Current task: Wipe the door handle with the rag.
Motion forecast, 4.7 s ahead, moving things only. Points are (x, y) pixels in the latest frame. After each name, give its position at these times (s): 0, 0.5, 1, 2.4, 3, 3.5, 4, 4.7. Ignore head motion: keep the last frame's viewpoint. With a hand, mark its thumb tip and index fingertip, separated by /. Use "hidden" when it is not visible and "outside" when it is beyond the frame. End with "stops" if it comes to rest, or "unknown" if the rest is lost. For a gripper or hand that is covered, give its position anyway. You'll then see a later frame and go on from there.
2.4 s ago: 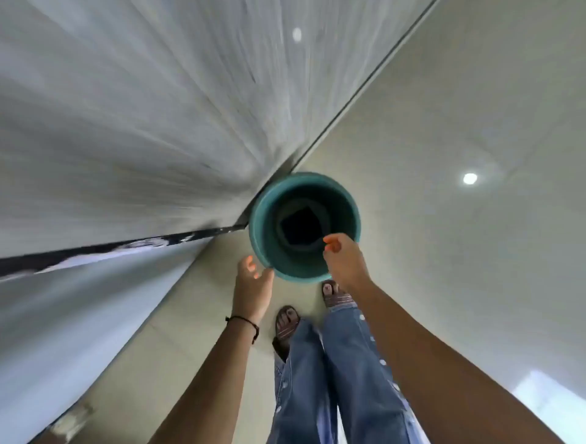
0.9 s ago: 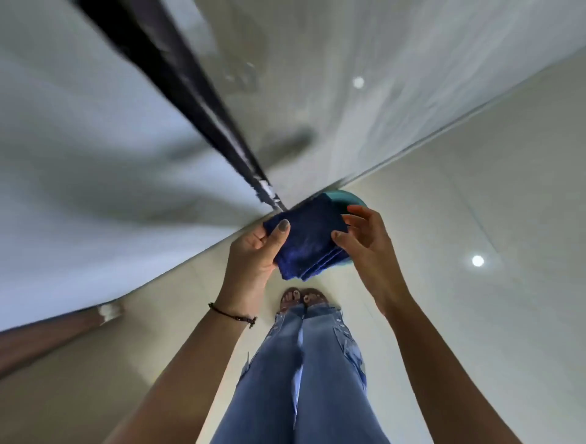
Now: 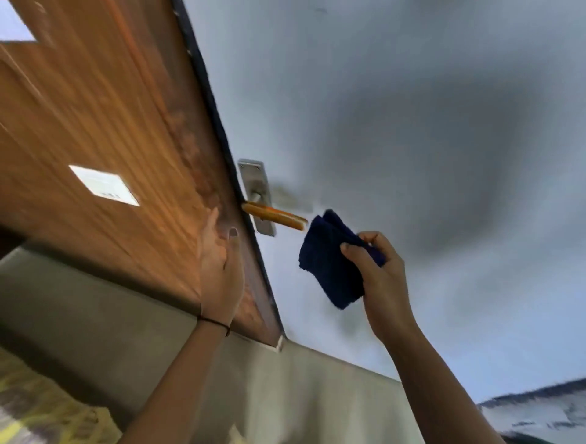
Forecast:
dark blue rag: (335, 257) (272, 202) (264, 202) (291, 234) (244, 218) (250, 223) (281, 240) (272, 222)
left hand: (231, 228)/(216, 207) (216, 172)/(172, 147) (215, 188)/(177, 152) (219, 190)/(190, 157) (217, 191)/(187, 157) (217, 193)/(179, 156) stops
right hand: (342, 248)/(348, 249) (252, 219)/(257, 201) (246, 213)/(244, 191) (294, 220)/(313, 214) (255, 217)/(264, 213) (260, 219)/(269, 218) (277, 233)/(305, 234) (268, 226)/(291, 214)

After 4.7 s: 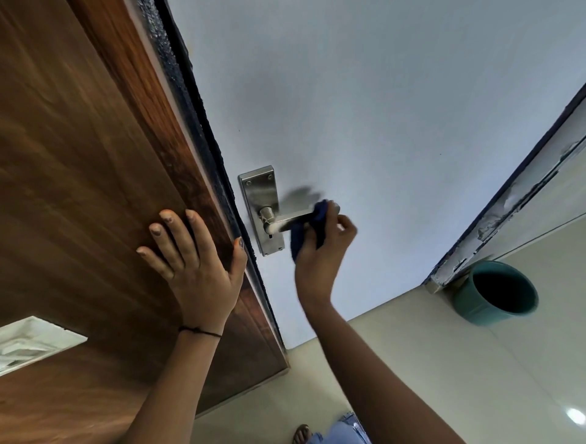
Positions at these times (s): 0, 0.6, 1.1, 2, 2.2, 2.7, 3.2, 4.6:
dark blue rag: (309, 227) (308, 227) (325, 212) (298, 239) (266, 249) (310, 237) (307, 231) (265, 270)
left hand: (234, 232)/(182, 207) (233, 232)/(182, 208) (233, 232)/(181, 208) (228, 242)/(186, 209) stops
right hand: (313, 232)/(327, 206) (301, 239)/(287, 210) (333, 217)/(323, 197) (300, 246)/(304, 214) (264, 259)/(261, 231) (311, 242)/(311, 217) (309, 234)/(301, 209) (274, 259)/(264, 240)

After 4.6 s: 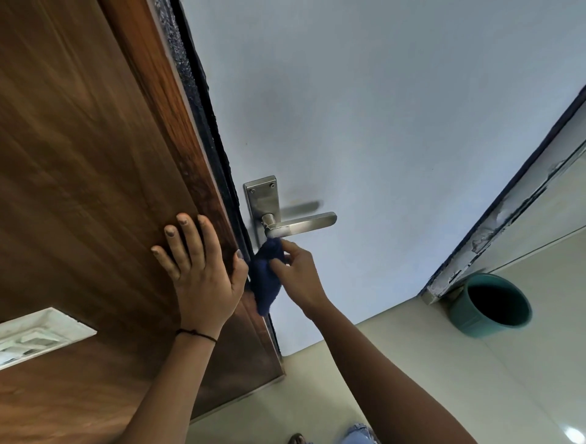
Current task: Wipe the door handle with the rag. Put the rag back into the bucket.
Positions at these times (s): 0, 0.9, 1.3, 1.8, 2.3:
dark blue rag: (266, 273) outside outside (548, 286) (476, 312)
left hand: (235, 247)/(198, 214) outside outside (554, 280)/(532, 281) (476, 313)/(469, 313)
right hand: (274, 262)/(265, 244) outside outside (558, 292)/(553, 290) (485, 317)/(482, 317)

